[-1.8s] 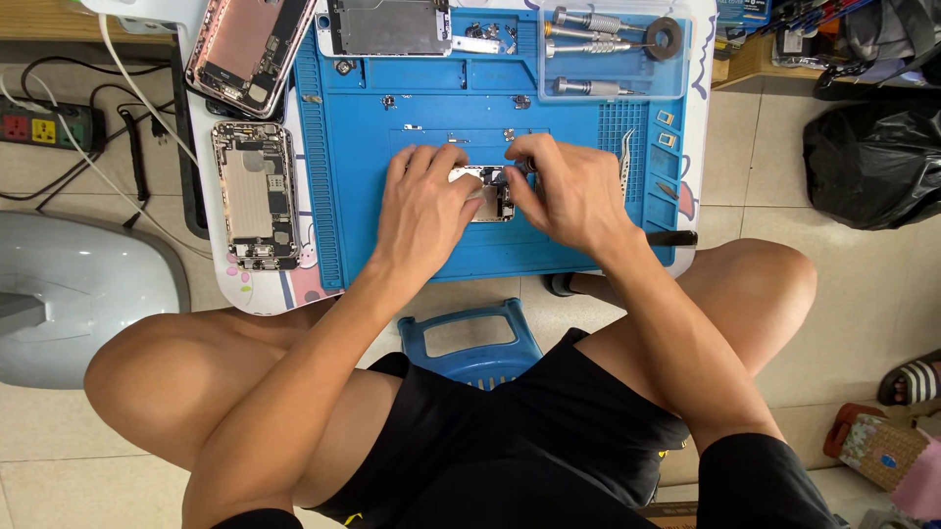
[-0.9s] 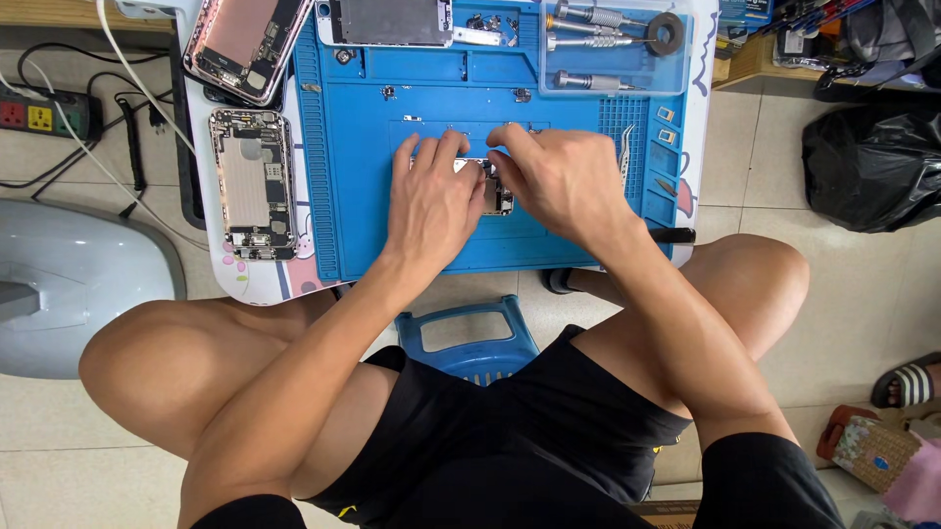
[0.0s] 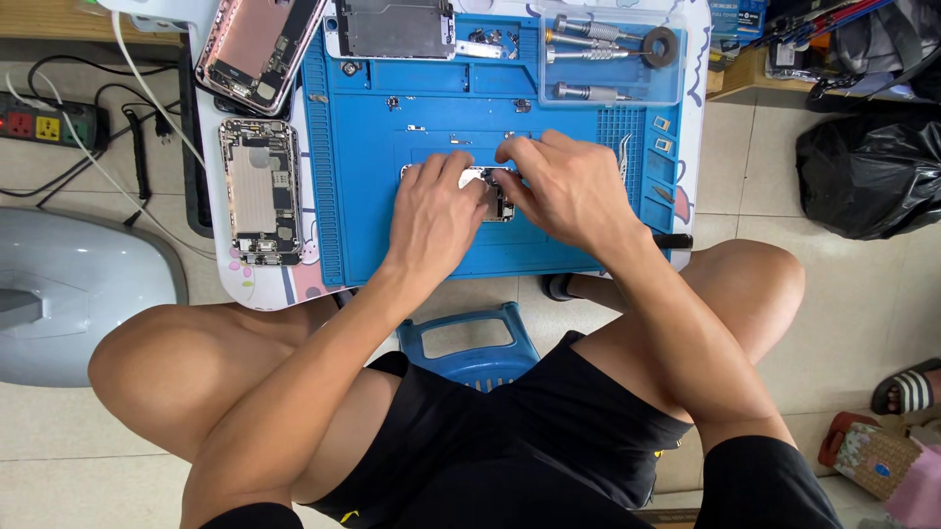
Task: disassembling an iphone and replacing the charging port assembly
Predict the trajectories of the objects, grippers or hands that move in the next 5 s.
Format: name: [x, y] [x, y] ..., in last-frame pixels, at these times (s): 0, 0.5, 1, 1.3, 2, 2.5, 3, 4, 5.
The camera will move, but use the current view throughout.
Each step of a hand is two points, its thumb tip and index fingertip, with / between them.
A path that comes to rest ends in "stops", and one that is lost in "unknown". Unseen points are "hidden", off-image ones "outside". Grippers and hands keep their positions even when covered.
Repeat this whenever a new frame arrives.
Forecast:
right hand: [504, 166]/[503, 158] [502, 169]/[499, 158] [507, 169]/[505, 154] [503, 169]/[498, 160] [486, 167]/[508, 163] [494, 174]/[507, 178] [504, 177]/[504, 176] [508, 164]/[510, 153] [505, 169]/[495, 146]

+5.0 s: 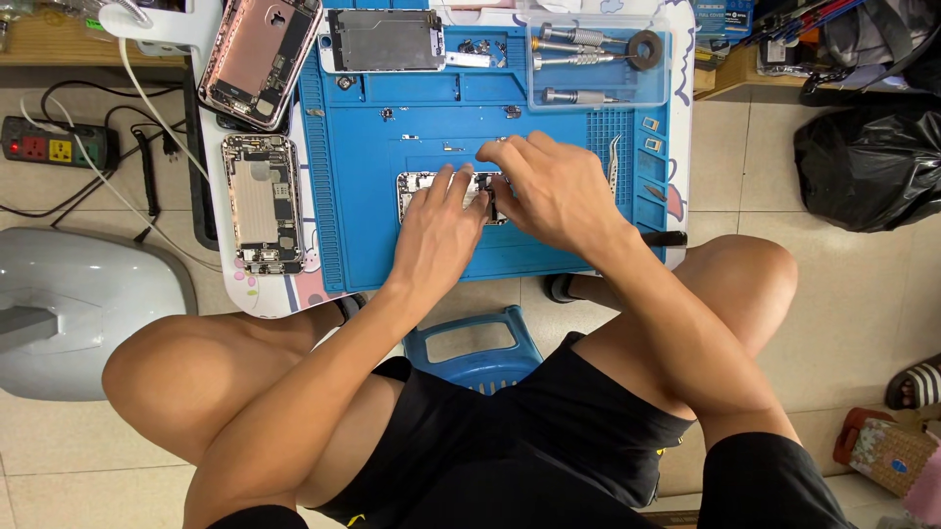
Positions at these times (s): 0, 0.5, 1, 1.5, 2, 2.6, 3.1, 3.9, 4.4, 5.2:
blue precision screwdriver: hidden hidden hidden [494, 179] [495, 180] [498, 181] [501, 184] [501, 184] [504, 185] [552, 179]
right hand: [496, 175]/[485, 154] [494, 174]/[490, 162] [495, 173]/[488, 158] [497, 176]/[489, 157] [500, 178]/[493, 162] [499, 181]/[490, 163] [499, 192]/[490, 165] [506, 190]/[491, 172] [507, 189]/[491, 172] [536, 174]/[546, 165]

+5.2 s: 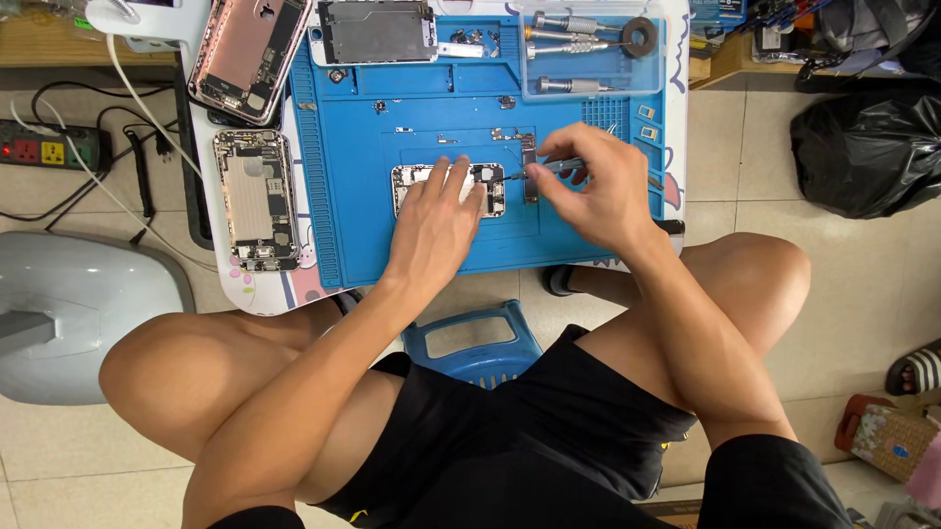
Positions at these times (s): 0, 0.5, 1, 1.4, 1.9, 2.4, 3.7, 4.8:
blue precision screwdriver: [547, 168] [605, 207] [583, 223] [579, 225] [579, 222] [576, 222] [585, 221] [602, 211]
left hand: [477, 212]/[477, 193] [481, 223]/[480, 191] [475, 219]/[480, 194] [481, 214]/[478, 200] [507, 262]/[516, 227] [513, 263]/[518, 223] [520, 260]/[524, 216] [519, 260]/[524, 217]
right hand: [532, 163]/[541, 154] [591, 210]/[602, 200] [571, 218]/[575, 214] [570, 216]/[571, 219] [568, 214]/[569, 216] [567, 212]/[568, 215] [577, 211]/[578, 213] [597, 201]/[597, 204]

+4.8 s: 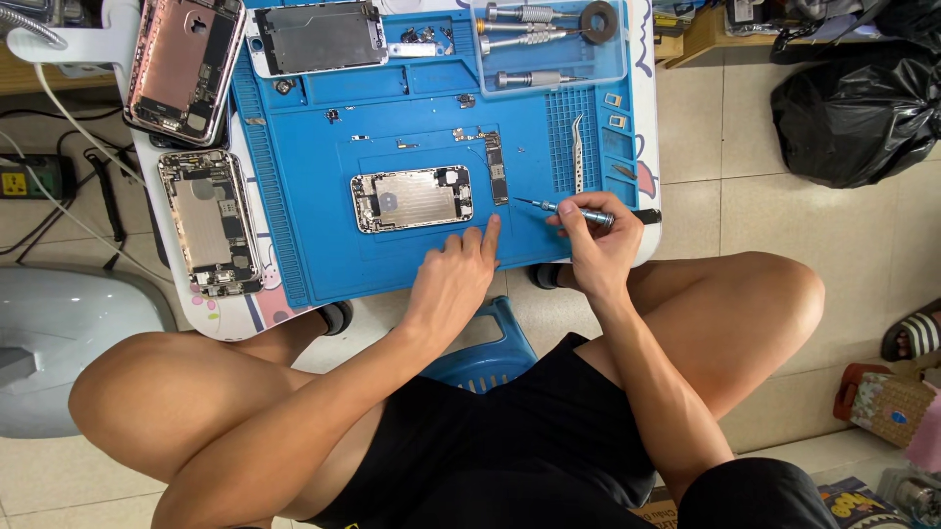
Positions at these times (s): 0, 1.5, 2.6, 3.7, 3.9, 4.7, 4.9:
blue precision screwdriver: [570, 210] [492, 167] [476, 173] [482, 165] [483, 166] [490, 160] [494, 160]
left hand: [492, 264]/[494, 220] [433, 196]/[430, 188] [433, 191]/[431, 194] [433, 205]/[431, 204] [434, 207]/[433, 205] [439, 203]/[433, 180] [436, 194]/[437, 184]
right hand: [563, 200]/[565, 203] [470, 161]/[476, 171] [459, 166]/[468, 170] [464, 163]/[471, 167] [464, 162]/[473, 168] [488, 140]/[487, 158] [491, 142]/[491, 160]

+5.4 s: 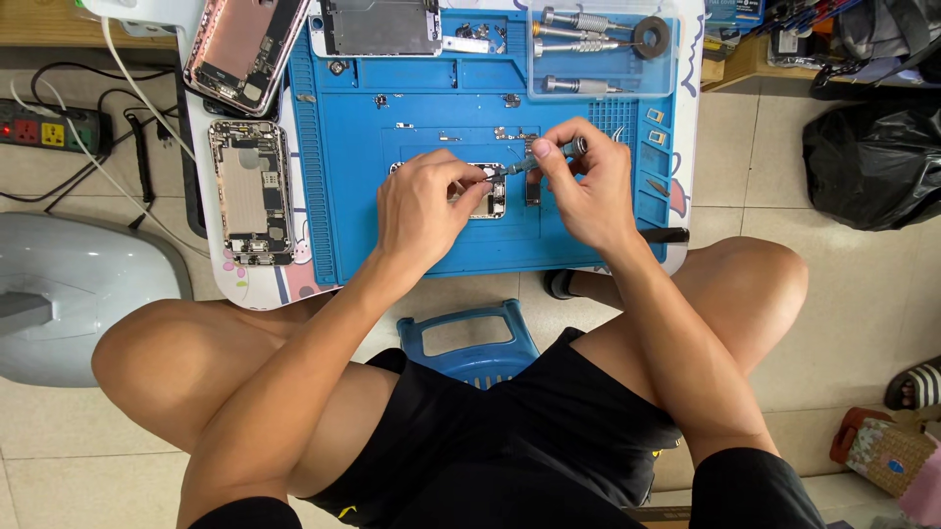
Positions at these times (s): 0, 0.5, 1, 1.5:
blue precision screwdriver: [540, 157] [576, 148] [692, 134] [702, 140]
tiny metal phone part: [490, 178] [489, 170] [481, 106] hidden
left hand: [478, 184]/[483, 181] [478, 176]/[483, 171] [469, 106]/[473, 106] [433, 59]/[444, 77]
right hand: [538, 140]/[535, 157] [581, 130]/[575, 146] [711, 112]/[686, 126] [719, 118]/[704, 132]

